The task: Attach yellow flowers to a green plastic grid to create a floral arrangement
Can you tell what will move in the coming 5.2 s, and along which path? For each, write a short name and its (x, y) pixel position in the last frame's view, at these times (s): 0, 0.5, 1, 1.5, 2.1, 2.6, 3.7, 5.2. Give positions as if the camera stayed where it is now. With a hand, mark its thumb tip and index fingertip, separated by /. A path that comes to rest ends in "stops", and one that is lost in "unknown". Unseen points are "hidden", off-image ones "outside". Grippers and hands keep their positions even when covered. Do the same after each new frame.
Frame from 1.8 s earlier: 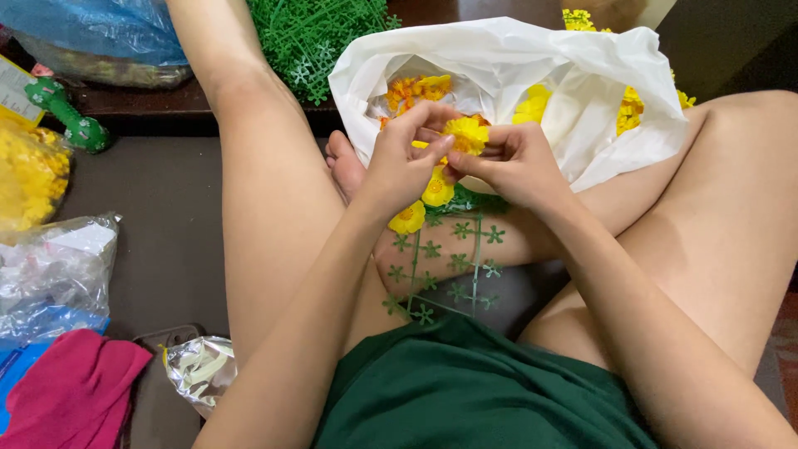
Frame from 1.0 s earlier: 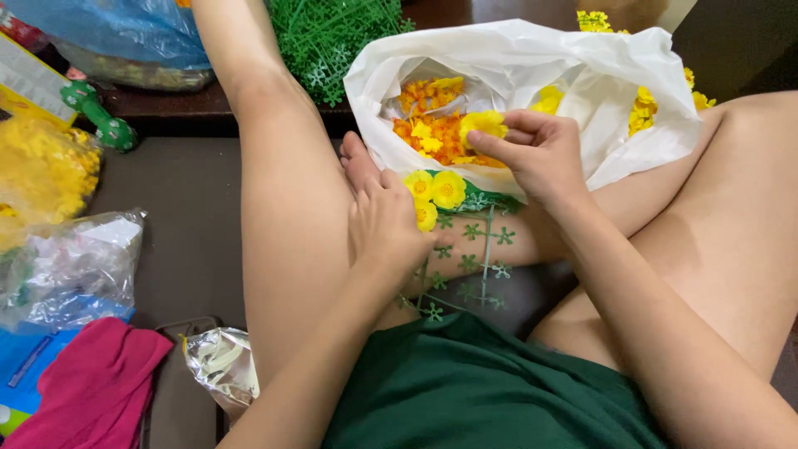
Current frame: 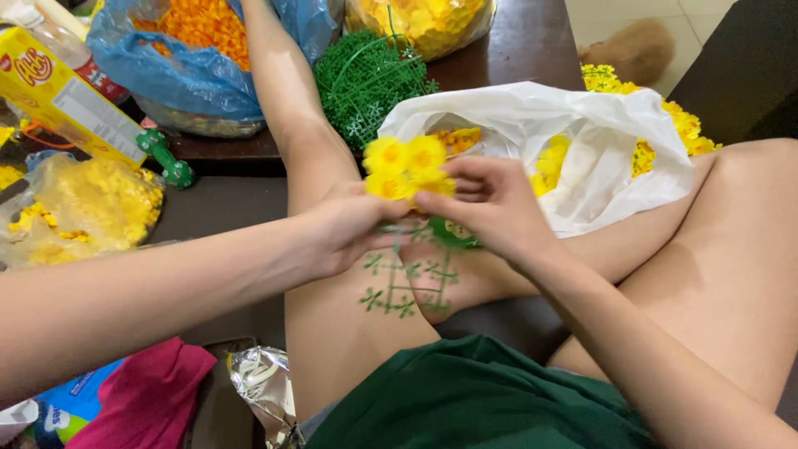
green plastic grid with yellow flowers: (409, 243) (288, 255) (242, 254) (244, 249) (238, 252) (253, 250) (350, 226) (494, 252)
yellow artificial flower: (433, 187) (305, 197) (279, 198) (283, 194) (280, 198) (290, 200) (379, 176) (502, 218)
left hand: (423, 198)/(408, 191) (289, 212)/(292, 204) (244, 216)/(267, 196) (248, 211)/(270, 194) (238, 215)/(263, 196) (262, 210)/(274, 203) (366, 182)/(357, 176) (473, 232)/(473, 219)
right hand: (418, 198)/(427, 182) (280, 216)/(285, 191) (246, 216)/(248, 193) (249, 212)/(253, 191) (244, 217)/(250, 200) (257, 219)/(259, 197) (357, 183)/(364, 171) (496, 224)/(507, 212)

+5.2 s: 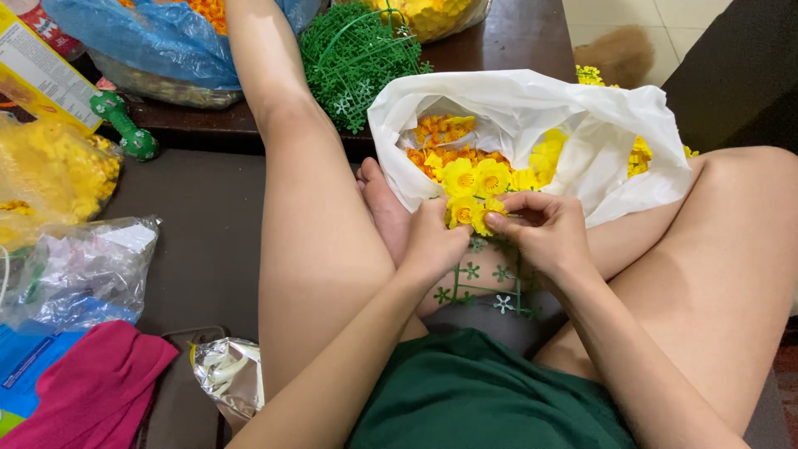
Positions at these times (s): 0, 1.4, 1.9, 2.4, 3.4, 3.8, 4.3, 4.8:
green plastic grid with yellow flowers: (484, 247) (465, 250) (484, 269) stops
yellow artificial flower: (491, 213) (488, 222) (487, 241) stops
left hand: (465, 225)/(465, 212) (485, 244)/(484, 238) (460, 210)/(444, 181) (448, 174)/(436, 162) (457, 175)/(448, 179) (465, 157)/(453, 161) (476, 142)/(467, 152) (482, 146)/(476, 162)
right hand: (489, 219)/(501, 207) (481, 200)/(495, 196) (451, 138)/(474, 154) (453, 139)/(465, 139) (519, 149)/(518, 157) (501, 159)/(505, 155) (487, 160)/(486, 162) (481, 173)/(486, 169)

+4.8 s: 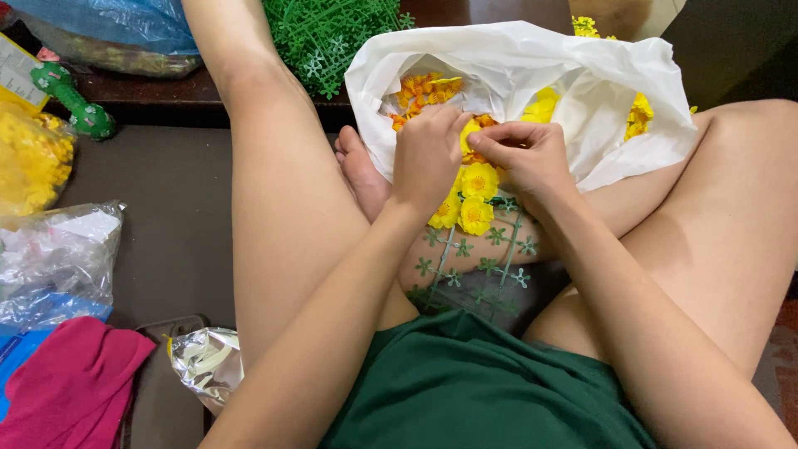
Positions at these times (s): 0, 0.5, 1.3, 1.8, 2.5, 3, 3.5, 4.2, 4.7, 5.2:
green plastic grid with yellow flowers: (473, 248) (473, 248) (473, 248) (474, 257) (496, 235) (377, 166) (472, 234) stops
yellow artificial flower: (475, 216) (475, 216) (475, 216) (471, 222) (485, 209) (469, 215) (454, 220) stops
small yellow flower center: (469, 135) (463, 132) (474, 118) (507, 115) (519, 95) (464, 51) (518, 121) (539, 132) (516, 162) (535, 151)
left hand: (469, 109)/(463, 129) (453, 107)/(443, 128) (470, 104)/(458, 125) (478, 257)/(473, 186) (495, 196)/(505, 175) (396, 76)/(386, 63) (478, 120)/(462, 94) (534, 262)/(509, 234) (461, 134)/(451, 139) (457, 140)/(460, 128)
right hand: (469, 140)/(474, 136) (478, 132)/(479, 117) (466, 128)/(477, 123) (499, 120)/(520, 114) (505, 100)/(530, 80) (455, 65)/(481, 37) (497, 129)/(514, 104) (531, 138)/(536, 120) (503, 174)/(512, 154) (516, 167)/(526, 147)

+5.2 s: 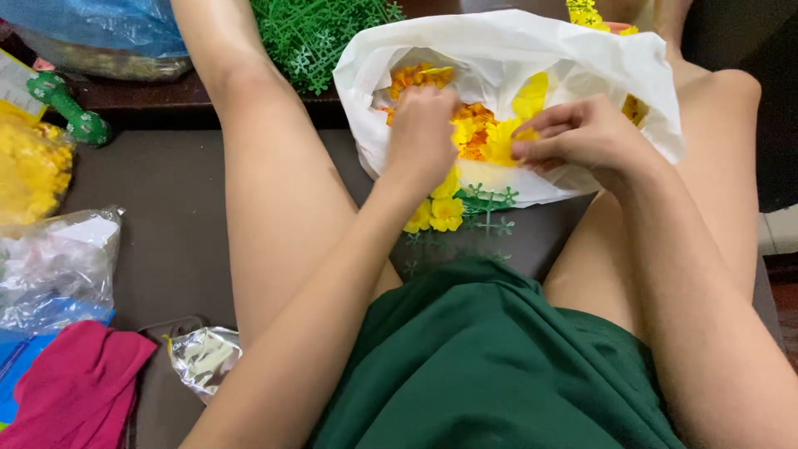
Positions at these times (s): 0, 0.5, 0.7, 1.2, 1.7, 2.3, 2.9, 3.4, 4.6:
small yellow flower center: (526, 137) (567, 113) (551, 103) (525, 117) (520, 115) (526, 116) (523, 111) (513, 85) (520, 85)
flat yellow petal piece: hidden hidden hidden (494, 125) (491, 131) (493, 130) (491, 125) (481, 99) (493, 104)
left hand: (448, 129)/(451, 117) (522, 130)/(509, 118) (493, 104)/(491, 107) (465, 121)/(491, 87) (489, 122)/(483, 121) (489, 96)/(482, 106) (488, 117)/(480, 102) (492, 103)/(491, 99) (491, 98)/(498, 106)
right hand: (507, 154)/(518, 134) (547, 108)/(562, 109) (528, 107)/(552, 88) (504, 132)/(525, 108) (495, 137)/(520, 105) (501, 132)/(526, 107) (499, 128)/(523, 103) (487, 106)/(511, 75) (493, 108)/(513, 81)

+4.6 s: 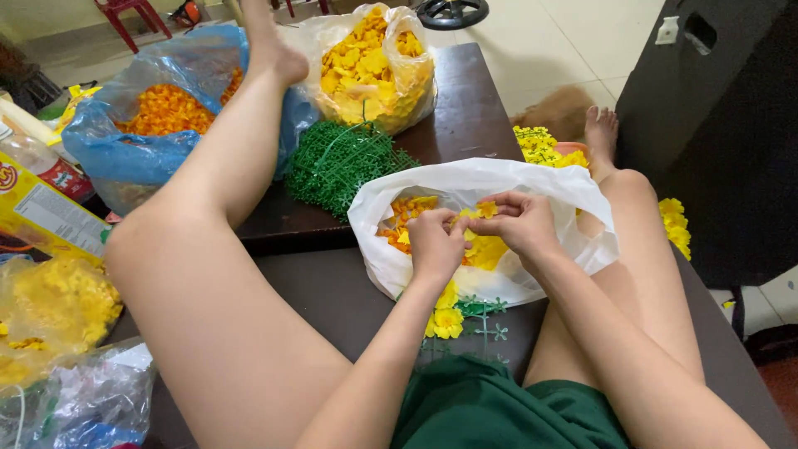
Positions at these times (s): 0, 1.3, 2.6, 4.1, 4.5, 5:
small yellow flower center: (486, 208) (515, 209) (506, 215) (487, 226) hidden hidden
flat yellow petal piece: (468, 224) (493, 227) (467, 233) (472, 242) stops
left hand: (465, 221)/(470, 227) (493, 227)/(493, 228) (461, 225)/(459, 218) (483, 251)/(467, 230) (486, 260)/(472, 235) (480, 255)/(466, 235)
right hand: (469, 226)/(481, 205) (496, 223)/(509, 204) (488, 224)/(496, 208) (478, 238)/(487, 219) (484, 237)/(493, 224) (483, 236)/(489, 227)

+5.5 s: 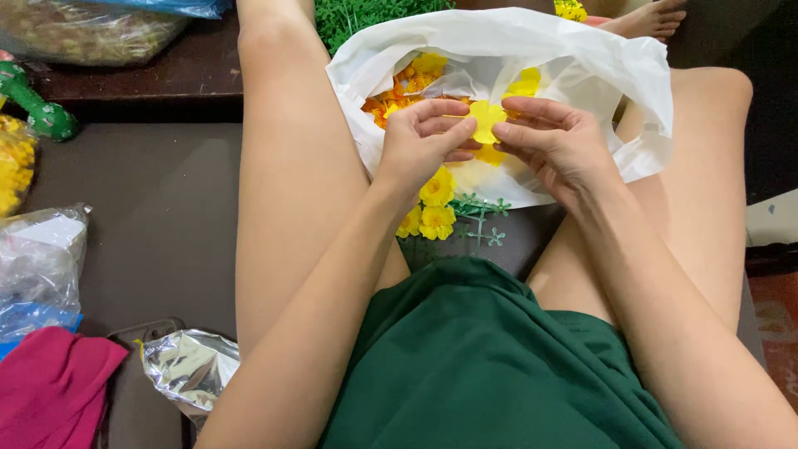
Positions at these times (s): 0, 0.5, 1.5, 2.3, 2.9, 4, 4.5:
flat yellow petal piece: (486, 121) (486, 118) (481, 126) (486, 118) (465, 116) (453, 122) (450, 114)
left hand: (475, 119)/(466, 111) (471, 117)/(461, 107) (469, 123)/(457, 108) (458, 130)/(464, 79) (460, 97)/(462, 93) (450, 110)/(449, 111) (446, 101)/(448, 104)
right hand: (496, 131)/(507, 105) (522, 89)/(512, 94) (491, 130)/(513, 99) (499, 126)/(513, 98) (508, 108)/(505, 103) (499, 108)/(503, 95) (477, 125)/(485, 106)

